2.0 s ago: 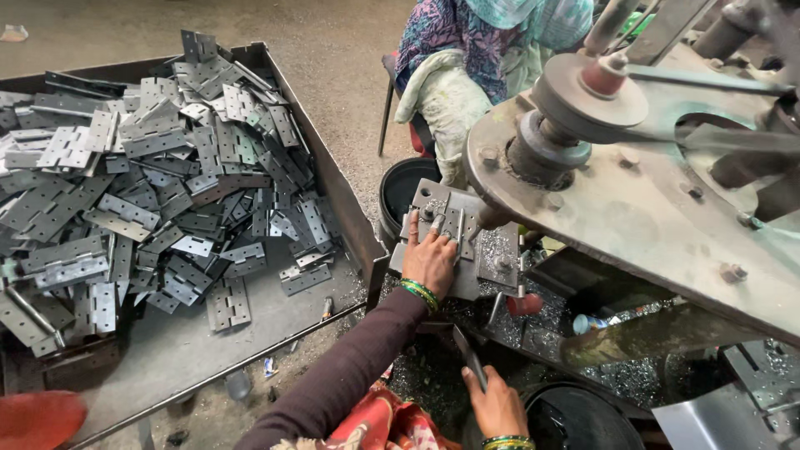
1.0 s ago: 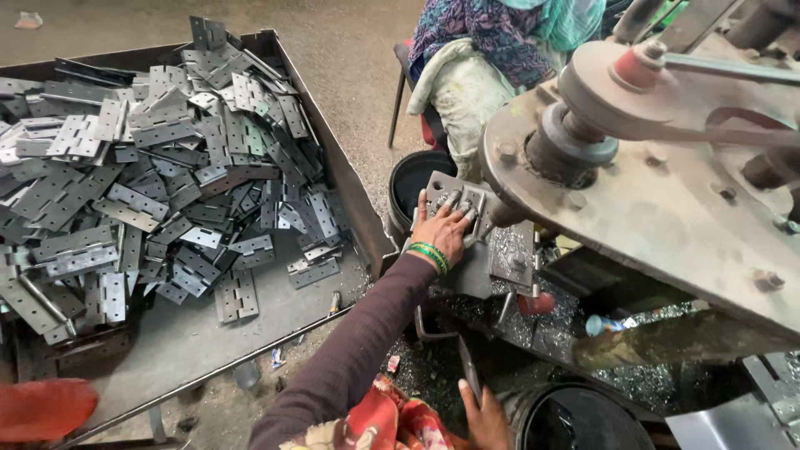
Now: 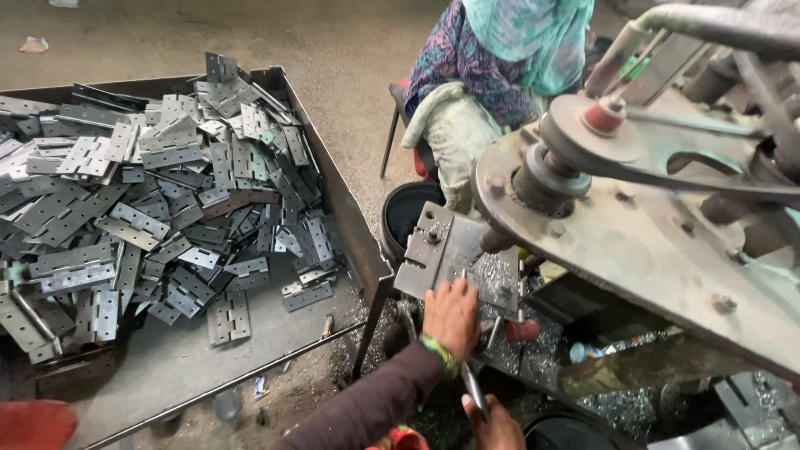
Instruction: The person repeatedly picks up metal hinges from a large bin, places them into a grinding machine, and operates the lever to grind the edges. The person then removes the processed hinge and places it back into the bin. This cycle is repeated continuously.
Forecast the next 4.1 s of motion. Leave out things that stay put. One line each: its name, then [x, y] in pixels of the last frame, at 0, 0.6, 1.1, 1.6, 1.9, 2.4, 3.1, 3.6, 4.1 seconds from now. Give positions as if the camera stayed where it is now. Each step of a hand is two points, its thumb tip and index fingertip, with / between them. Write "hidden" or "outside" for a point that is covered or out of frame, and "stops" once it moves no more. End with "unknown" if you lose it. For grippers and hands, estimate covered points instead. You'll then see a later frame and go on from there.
steel butt hinge: [464, 285] [465, 278] [463, 284] [450, 263] [459, 271] [456, 266] [455, 271] [457, 266] [458, 252]
metal machine lever handle: [472, 386] [474, 374] [472, 381] [458, 388] [472, 379] [466, 379] [467, 384] [462, 389] [456, 396]
left hand: [467, 315]/[469, 294] [461, 311]/[456, 274] [457, 313]/[453, 281] [438, 295]/[442, 269] [455, 318]/[454, 281] [443, 295]/[446, 273] [445, 299]/[445, 281] [443, 293]/[446, 275] [445, 278]/[447, 261]
right hand: [467, 396]/[480, 410] [468, 396]/[481, 398] [462, 391]/[472, 393] [462, 391]/[472, 398] [463, 396]/[472, 406] [463, 395]/[471, 401] [457, 400]/[467, 411] stops

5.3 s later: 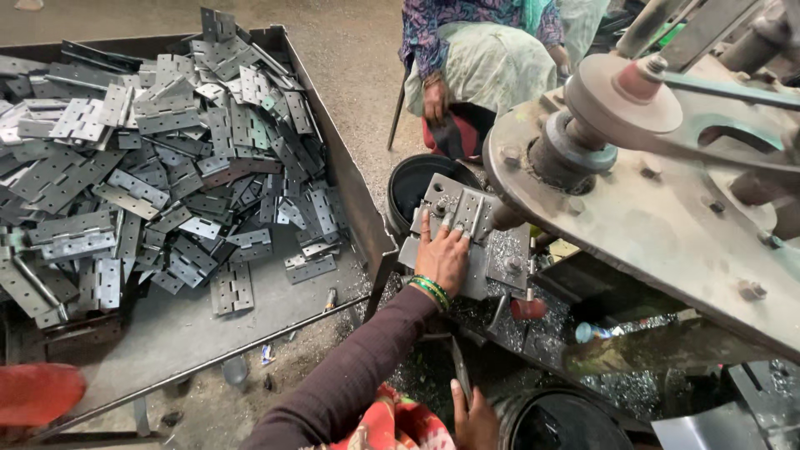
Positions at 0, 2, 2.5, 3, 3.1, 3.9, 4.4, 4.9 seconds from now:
steel butt hinge: [231, 290] [218, 294] [218, 293] [224, 297] [274, 281] [459, 271] [452, 262] [454, 259]
left hand: [461, 251]/[464, 238] [230, 307]/[195, 289] [221, 307]/[199, 293] [235, 299]/[226, 286] [274, 292]/[269, 276] [449, 308]/[448, 269] [439, 288]/[444, 257] [436, 290]/[446, 262]

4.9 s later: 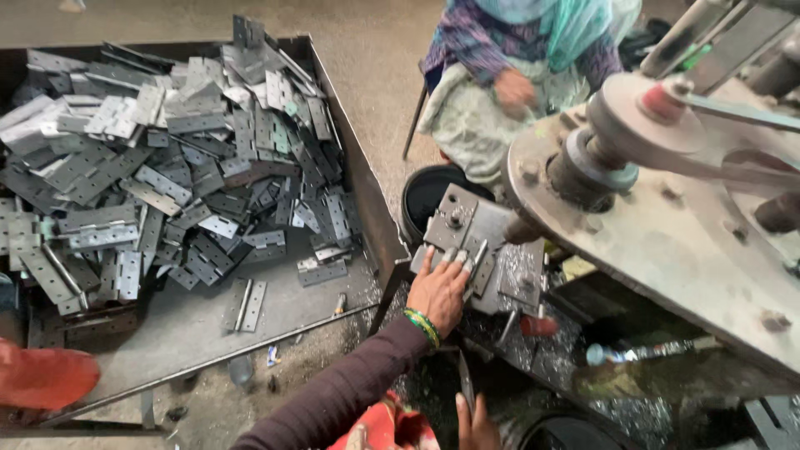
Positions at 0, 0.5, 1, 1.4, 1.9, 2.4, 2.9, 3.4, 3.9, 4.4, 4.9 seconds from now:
steel butt hinge: [476, 266] [480, 255] [478, 261] [477, 255] [482, 236] [484, 226] [480, 255] [488, 287] [471, 285] [471, 271] [471, 272]
left hand: [457, 296]/[467, 269] [466, 280]/[471, 261] [461, 286]/[467, 264] [457, 282]/[466, 260] [465, 264]/[473, 243] [477, 253]/[478, 237] [470, 299]/[465, 257] [466, 298]/[476, 275] [462, 314]/[467, 271] [463, 304]/[462, 259] [463, 305]/[463, 266]
right hand: [457, 388]/[484, 366] [467, 389]/[477, 402] [463, 393]/[476, 404] [460, 389]/[472, 397] [449, 399]/[471, 383] [449, 405]/[477, 385] [471, 395]/[481, 406] [472, 396]/[482, 412] [467, 394]/[481, 406] stops

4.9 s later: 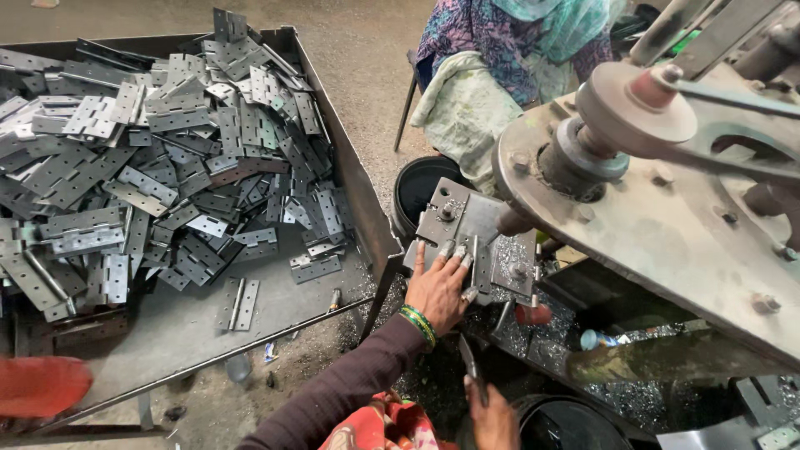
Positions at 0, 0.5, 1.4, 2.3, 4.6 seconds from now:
steel butt hinge: [472, 264] [475, 255] [477, 228] [478, 226] hidden
left hand: [466, 297]/[464, 259] [460, 281]/[466, 258] [465, 260]/[466, 249] [466, 252]/[466, 250] [244, 306]/[224, 304]

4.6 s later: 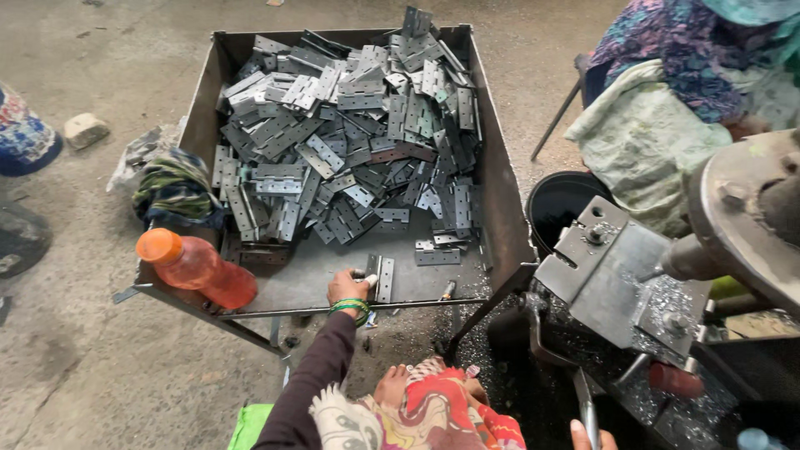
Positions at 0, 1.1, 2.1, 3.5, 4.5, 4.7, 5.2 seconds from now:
steel butt hinge: [379, 279] [625, 315] [627, 305] [643, 265] [641, 260] [647, 255] [636, 286]
metal machine lever handle: [586, 406] [591, 418] [589, 417] [576, 420] [588, 411] [570, 421] [585, 419]
left hand: [377, 272]/[362, 266] [604, 347]/[612, 299] [593, 339]/[603, 301] [606, 297]/[616, 283] [612, 285]/[616, 276] [617, 279]/[621, 271] [610, 319]/[617, 274]
right hand: [576, 416]/[587, 426] [580, 432]/[589, 446] [578, 423]/[583, 437] [574, 425]/[587, 436] [562, 430]/[575, 449] [541, 434]/[573, 426] [569, 434]/outside

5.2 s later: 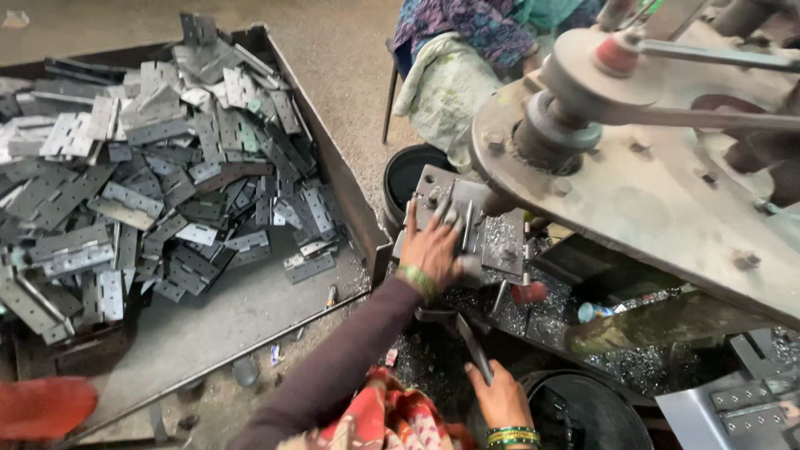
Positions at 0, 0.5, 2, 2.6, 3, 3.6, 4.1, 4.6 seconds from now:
steel butt hinge: [465, 228] [474, 260] [459, 247] [460, 236] [462, 231] [463, 210] stops
left hand: [462, 261]/[455, 222] [462, 272]/[465, 254] [452, 280]/[451, 247] [444, 265]/[450, 237] [446, 258]/[452, 233] [451, 239]/[455, 216] [451, 231]/[455, 214] [451, 238]/[453, 228]
right hand: [467, 369]/[480, 379] [471, 369]/[486, 383] [463, 360]/[476, 368] [458, 359]/[472, 367] [460, 355]/[475, 360] [463, 353]/[479, 358] [467, 354]/[481, 357] [478, 350]/[487, 360]

